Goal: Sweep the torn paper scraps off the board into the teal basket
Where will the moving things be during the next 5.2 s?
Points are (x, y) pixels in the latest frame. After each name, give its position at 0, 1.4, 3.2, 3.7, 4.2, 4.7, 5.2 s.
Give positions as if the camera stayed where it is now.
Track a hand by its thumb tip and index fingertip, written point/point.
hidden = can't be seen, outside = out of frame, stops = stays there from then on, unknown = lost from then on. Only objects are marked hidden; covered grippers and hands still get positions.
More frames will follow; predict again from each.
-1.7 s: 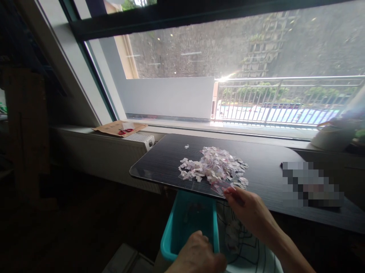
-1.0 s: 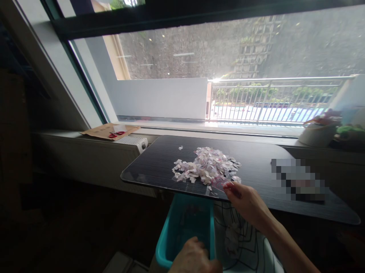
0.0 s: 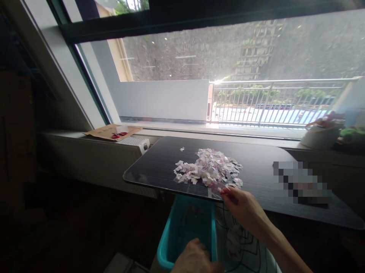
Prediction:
pink transparent protractor: (216, 188) (227, 184) (250, 181) (249, 182) (244, 188) (246, 193) (240, 190)
right hand: (223, 193)/(222, 199) (236, 189)/(230, 190) (259, 187)/(254, 187) (256, 187)/(252, 188) (255, 192)/(252, 195) (254, 197)/(251, 199) (248, 192)/(247, 197)

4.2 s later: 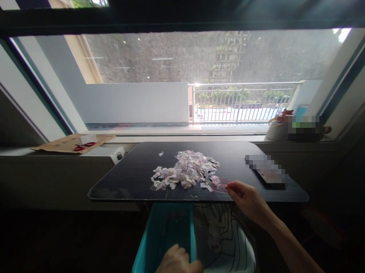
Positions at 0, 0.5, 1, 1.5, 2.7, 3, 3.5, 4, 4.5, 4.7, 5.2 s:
pink transparent protractor: (220, 186) (222, 190) (217, 188) (222, 193) (225, 182) (225, 182) (226, 188) (224, 182) (220, 185) (218, 188) (218, 190)
right hand: (229, 188)/(228, 191) (228, 193)/(227, 195) (224, 189)/(224, 193) (229, 195)/(229, 201) (232, 187)/(230, 188) (232, 185)/(231, 186) (232, 189)/(230, 193) (229, 186)/(228, 189) (227, 190)/(226, 194) (226, 193)/(225, 197) (225, 193)/(225, 198)

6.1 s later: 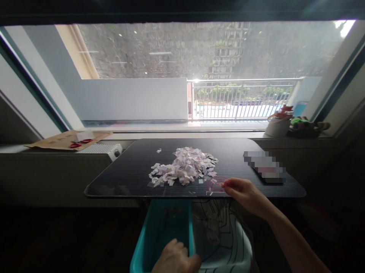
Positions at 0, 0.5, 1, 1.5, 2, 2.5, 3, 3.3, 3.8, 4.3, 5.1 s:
pink transparent protractor: (216, 184) (220, 184) (211, 184) (201, 185) (199, 185) (190, 193) (222, 175) (232, 178) (228, 169) (221, 179) (224, 190)
left hand: (199, 272)/(189, 271) outside/(188, 271) (198, 267)/(189, 269) (194, 271)/(191, 268) outside/(194, 267) (194, 272)/(193, 267) outside/(191, 271) outside/(190, 271) (198, 268)/(190, 267) (195, 267)/(189, 268) (194, 266)/(191, 269)
right hand: (224, 188)/(222, 192) (227, 185)/(226, 187) (220, 187)/(219, 190) (210, 189)/(208, 192) (203, 190)/(202, 193) (198, 197)/(197, 201) (231, 180)/(229, 179) (241, 180)/(235, 174) (237, 174)/(233, 173) (231, 183)/(228, 182) (234, 193)/(230, 192)

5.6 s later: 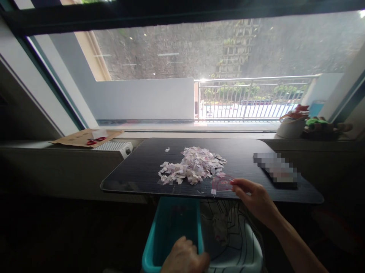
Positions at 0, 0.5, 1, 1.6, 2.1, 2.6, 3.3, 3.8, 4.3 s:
pink transparent protractor: (222, 184) (228, 186) (222, 172) (225, 176) (233, 186) (230, 185) (233, 182) (232, 188) (224, 181)
right hand: (231, 184)/(228, 183) (238, 190)/(234, 189) (233, 176)/(229, 173) (234, 180)/(230, 178) (243, 188)/(238, 187) (242, 190)/(238, 188) (244, 186)/(241, 185) (243, 190)/(239, 189) (234, 188)/(230, 187)

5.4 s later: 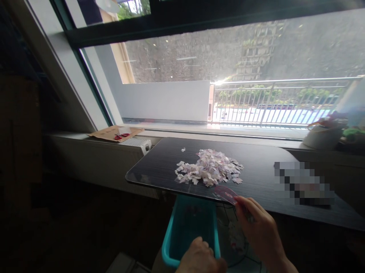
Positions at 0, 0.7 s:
pink transparent protractor: (226, 195) (227, 187)
right hand: (238, 206)/(233, 202) (239, 195)/(234, 192)

